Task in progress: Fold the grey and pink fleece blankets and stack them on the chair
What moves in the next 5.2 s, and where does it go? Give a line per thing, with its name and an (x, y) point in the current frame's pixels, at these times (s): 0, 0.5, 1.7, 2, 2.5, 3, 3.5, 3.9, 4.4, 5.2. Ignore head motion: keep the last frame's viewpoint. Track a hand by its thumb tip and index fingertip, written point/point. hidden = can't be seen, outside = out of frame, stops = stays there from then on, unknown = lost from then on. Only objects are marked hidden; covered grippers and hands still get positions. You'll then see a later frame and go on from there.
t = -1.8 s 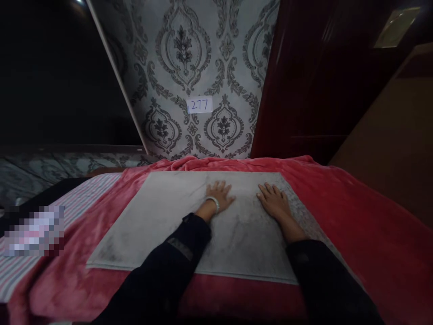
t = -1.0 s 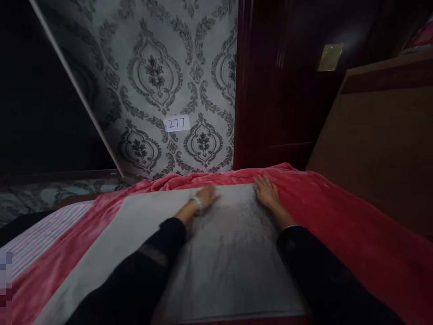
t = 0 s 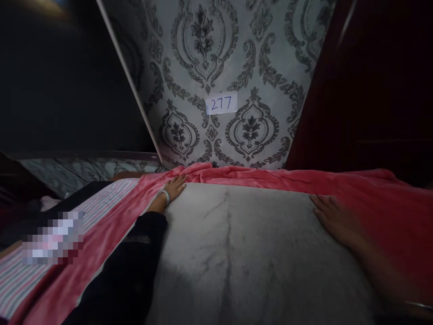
grey fleece blanket: (230, 253) (230, 253) (230, 253) (230, 253) (230, 253) (230, 253) (230, 253) (230, 253) (233, 262) (275, 277)
left hand: (184, 184)/(186, 177) (218, 201)/(215, 188) (213, 261)/(215, 239) (424, 319)/(404, 266) (327, 272)/(303, 233) (130, 253)/(137, 231) (132, 275)/(139, 246) (116, 275)/(122, 251) (104, 279)/(108, 271) (167, 225)/(171, 218)
right hand: (315, 208)/(310, 197) (318, 209)/(315, 198) (396, 264)/(377, 234) outside/(428, 256) outside/(390, 251) outside/(388, 262) outside/(355, 312) outside outside (239, 231)/(231, 223)

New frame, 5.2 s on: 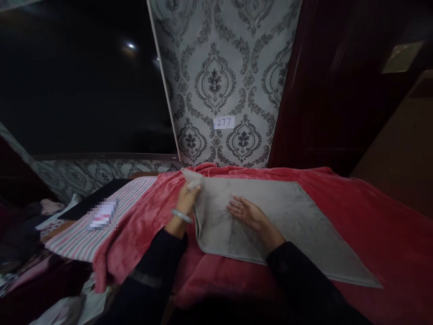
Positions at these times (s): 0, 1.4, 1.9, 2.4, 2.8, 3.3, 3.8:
left hand: (202, 189)/(203, 186) (262, 245)/(267, 246) (260, 247)/(262, 242) (261, 246)/(263, 246) (264, 248)/(266, 251) (265, 256)/(269, 258) (254, 233)/(258, 236)
right hand: (240, 198)/(234, 196) (254, 197)/(255, 188) (252, 194)/(255, 193) unknown

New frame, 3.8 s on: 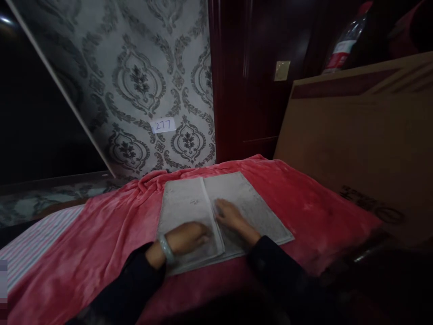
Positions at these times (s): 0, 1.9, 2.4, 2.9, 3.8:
grey fleece blanket: (215, 217) (194, 221) (196, 221) (196, 221) (192, 226)
right hand: (216, 216)/(214, 201) (199, 253)/(180, 235) (197, 263)/(175, 243) (190, 263)/(171, 245) (190, 244)/(183, 224)

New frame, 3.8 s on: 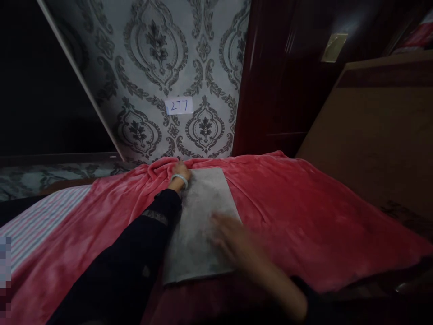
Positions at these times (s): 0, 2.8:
grey fleece blanket: (203, 221) (209, 240)
left hand: (197, 168)/(193, 163) (162, 246)/(167, 243)
right hand: (208, 247)/(200, 222) (279, 254)/(258, 234)

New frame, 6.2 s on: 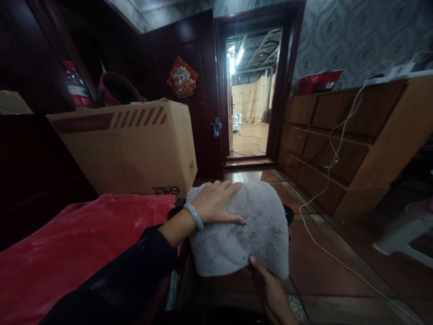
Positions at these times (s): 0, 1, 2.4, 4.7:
grey fleece blanket: (240, 226) (236, 234) (203, 249) hidden
left hand: (247, 225)/(243, 186) (236, 232)/(224, 187) outside unknown
right hand: (250, 254)/(249, 237) (231, 210)/(235, 186) outside outside

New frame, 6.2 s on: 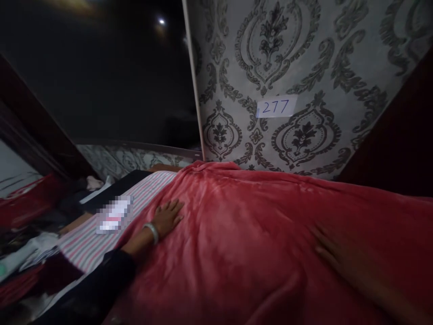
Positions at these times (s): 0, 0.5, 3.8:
pink fleece blanket: (254, 244) (286, 276) hidden
left hand: (180, 215)/(182, 203) (114, 259)/(111, 252) (354, 254)/(351, 232)

